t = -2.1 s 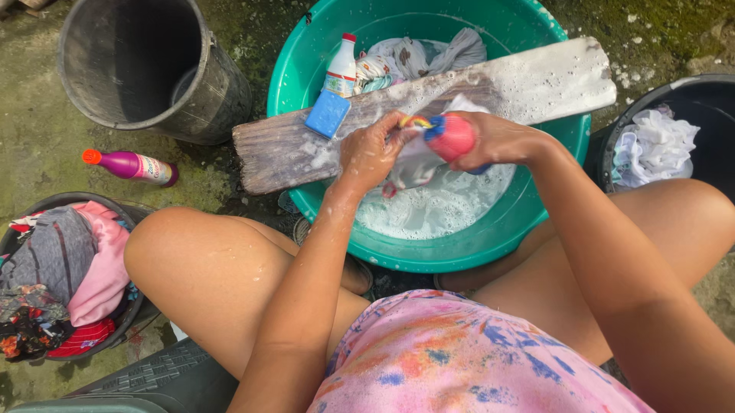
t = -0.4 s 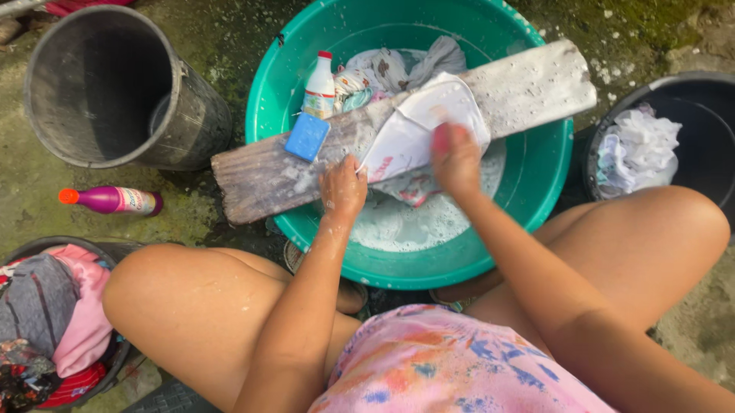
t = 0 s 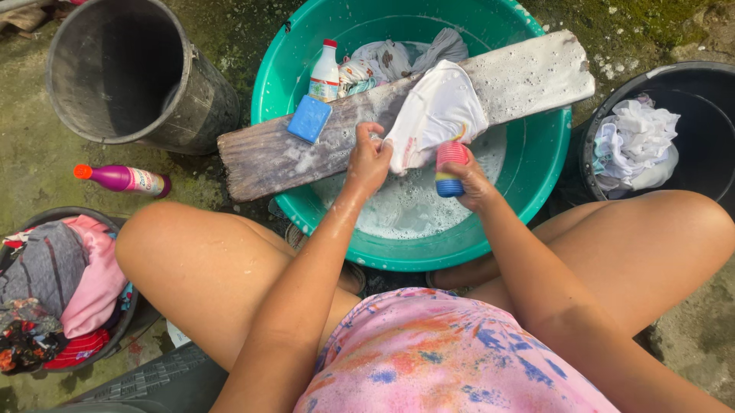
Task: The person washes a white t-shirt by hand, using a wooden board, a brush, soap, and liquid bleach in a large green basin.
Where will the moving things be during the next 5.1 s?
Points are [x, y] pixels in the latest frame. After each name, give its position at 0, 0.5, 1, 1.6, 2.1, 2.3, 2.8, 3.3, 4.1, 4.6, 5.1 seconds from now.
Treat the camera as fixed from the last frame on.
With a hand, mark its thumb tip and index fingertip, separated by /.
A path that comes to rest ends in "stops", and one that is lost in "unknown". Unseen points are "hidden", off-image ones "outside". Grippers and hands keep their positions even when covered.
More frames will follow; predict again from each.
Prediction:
red, yellow and blue scrubbing pad: [451, 168] [572, 163] [356, 136] [452, 36] [481, 100] [467, 146] [465, 178] [574, 104] [431, 82] [383, 123] [489, 116]
white underwear with pink trim: [436, 115] [474, 155] [445, 112] [421, 122] [427, 122] [446, 116] [423, 169] [445, 148] [423, 135] [457, 117] [428, 124]
left hand: [388, 146]/[378, 134] [421, 170]/[429, 136] [352, 152]/[352, 147] [356, 157]/[357, 148] [376, 159]/[377, 155] [403, 156]/[408, 155] [421, 144]/[436, 143] [400, 156]/[414, 137] [356, 150]/[370, 148] [355, 145]/[369, 143] [361, 132]/[385, 135]
right hand: [443, 168]/[454, 145] [567, 160]/[545, 115] [364, 165]/[347, 140] [435, 74]/[436, 40] [469, 117]/[494, 80] [462, 168]/[478, 121] [463, 178]/[446, 166] [591, 98]/[553, 86] [442, 92]/[441, 69] [382, 157]/[368, 138] [479, 133]/[504, 110]

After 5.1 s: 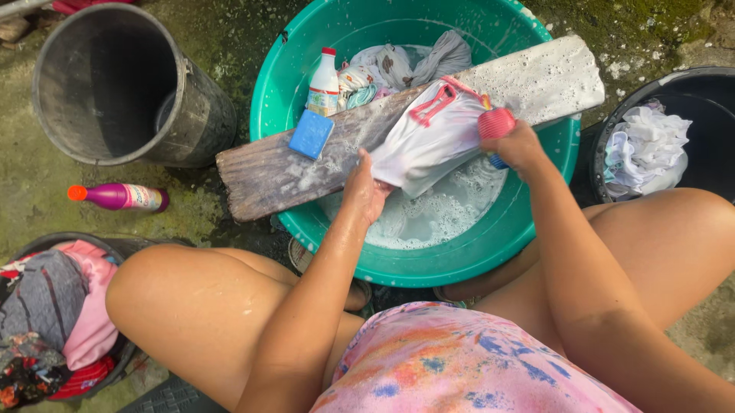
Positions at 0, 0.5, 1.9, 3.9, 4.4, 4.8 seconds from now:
red, yellow and blue scrubbing pad: [496, 131] [357, 142] [523, 72] stops
white underwear with pink trim: [431, 138] [434, 136] [387, 217] [407, 226] [394, 158] [417, 200]
left hand: [362, 150]/[386, 149] [348, 158]/[362, 153] [384, 217]/[375, 220] [408, 193]/[417, 198] [358, 151]/[387, 141] [402, 162]/[421, 169]
right hand: [485, 145]/[509, 120] [374, 161]/[353, 139] [387, 229]/[396, 230] [398, 137]/[403, 152] [413, 174]/[414, 158] [383, 159]/[387, 164]

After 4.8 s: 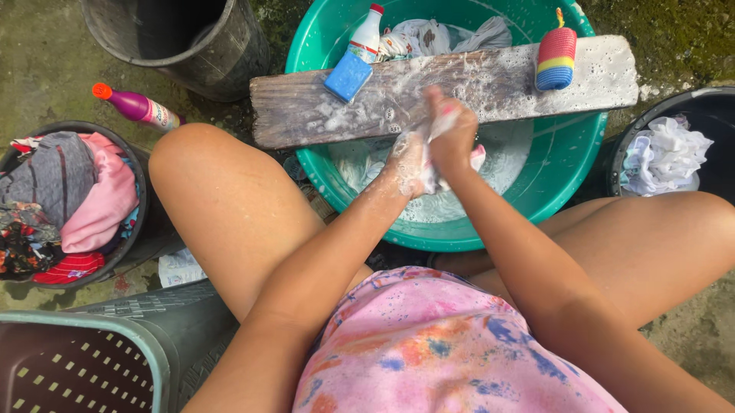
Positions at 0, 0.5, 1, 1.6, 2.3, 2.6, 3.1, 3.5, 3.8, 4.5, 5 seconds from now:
white underwear with pink trim: [434, 161] [440, 143] [448, 160] [434, 183] [375, 177] [439, 191] [430, 164] [456, 148] [473, 164] [705, 215] hidden
left hand: [427, 124]/[444, 135] [372, 72]/[440, 99] [413, 124]/[435, 127] [384, 161]/[392, 167] [387, 170]/[390, 173] [397, 187]/[390, 185] [419, 179]/[421, 169] [442, 141]/[442, 149] [468, 144]/[476, 152] [446, 170]/[432, 152] [394, 177]/[389, 156]
right hand: [414, 109]/[416, 117] [516, 81]/[492, 112] [393, 150]/[406, 143] [473, 157]/[489, 172] [377, 178]/[378, 179] [464, 177]/[488, 168] [426, 159]/[427, 157] [453, 146]/[454, 141] [502, 131]/[484, 149] [554, 163]/[561, 160] [459, 187]/[483, 190]

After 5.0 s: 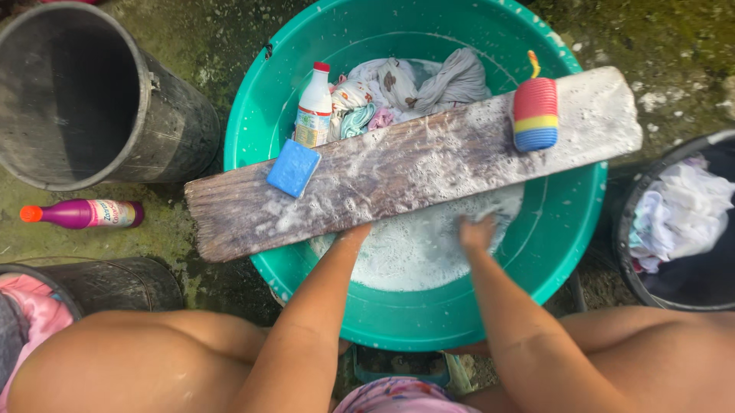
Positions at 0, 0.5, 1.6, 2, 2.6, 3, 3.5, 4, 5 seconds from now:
white t-shirt with dark print: [452, 80] [453, 78] [434, 292] [447, 290] [434, 312] [491, 258] [442, 254] [414, 218] [434, 246]
left hand: [378, 217]/[369, 193] [384, 247]/[381, 222] [399, 225]/[403, 226] [433, 227]/[428, 217] [387, 292]/[396, 307] [345, 262]/[373, 239] [401, 288]/[412, 254] [373, 234]/[372, 223] [405, 249]/[396, 246]
right hand: [452, 216]/[480, 213] [439, 177]/[443, 165] [465, 259]/[446, 248] [480, 241]/[471, 215] [481, 227]/[474, 210] [714, 206]/outside [496, 229]/[486, 186] [462, 212]/[445, 195] [404, 245]/[405, 240]

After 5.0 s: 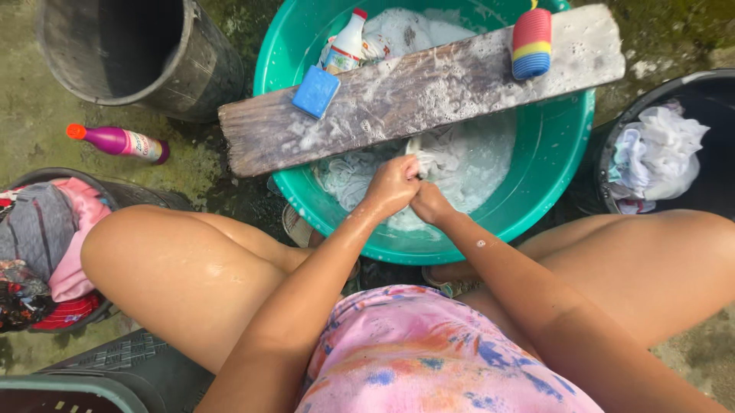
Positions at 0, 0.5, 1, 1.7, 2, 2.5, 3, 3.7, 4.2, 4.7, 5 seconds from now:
white t-shirt with dark print: [439, 163] [412, 210] [427, 184] [434, 108] [432, 97] [412, 119] [445, 104] [440, 102] [446, 130] [380, 170] [413, 197]
blue soap bar: [316, 91] [316, 91] [316, 91] [319, 89] [312, 86] [416, 69] [375, 102] [319, 110] stops
left hand: [410, 182]/[403, 178] [423, 190]/[439, 185] [354, 193]/[360, 186] [337, 145]/[336, 138] [336, 145]/[332, 140] [334, 146]/[330, 139] [335, 146]/[330, 140] [342, 168]/[344, 149] [409, 165]/[420, 148] [342, 147]/[384, 141] [394, 161]/[404, 175]
right hand: [407, 197]/[408, 194] [430, 177]/[430, 161] [489, 157]/[495, 137] [314, 110]/[338, 56] [314, 114]/[314, 81] [393, 99]/[401, 67] [367, 122]/[368, 99] [345, 107]/[354, 70] [403, 150]/[398, 146] [474, 145]/[459, 136] [396, 140]/[399, 152]

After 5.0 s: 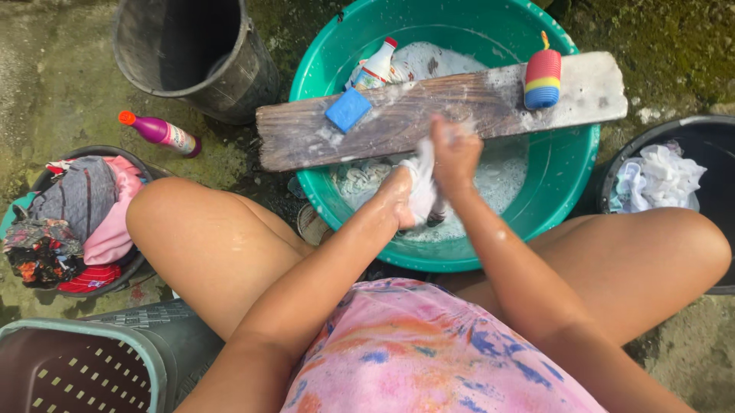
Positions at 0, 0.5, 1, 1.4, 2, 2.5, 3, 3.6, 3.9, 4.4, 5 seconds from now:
white t-shirt with dark print: [423, 184] [372, 160] [363, 160] [370, 164] [377, 170] [395, 175] [371, 148] [414, 152] [422, 145] [420, 171] [431, 143]
blue soap bar: [348, 109] [348, 109] [361, 100] [403, 112] [409, 169] [434, 134] [442, 79] stops
left hand: [409, 153]/[416, 167] [360, 121]/[379, 130] [380, 141]/[370, 136] [382, 150]/[365, 123] [396, 144]/[401, 153] [387, 123]/[410, 137] [337, 99]/[374, 103] [416, 130]/[427, 138] [434, 99]/[451, 105] [430, 150]/[432, 156] [372, 126]/[378, 135]
right hand: [415, 127]/[416, 139] [395, 65]/[395, 91] [365, 126]/[357, 86] [404, 138]/[406, 95] [410, 149]/[400, 150] [424, 124]/[435, 123] [398, 138]/[400, 110] [401, 133]/[406, 137] [477, 107]/[453, 110] [417, 113]/[417, 109] [510, 59]/[508, 81]

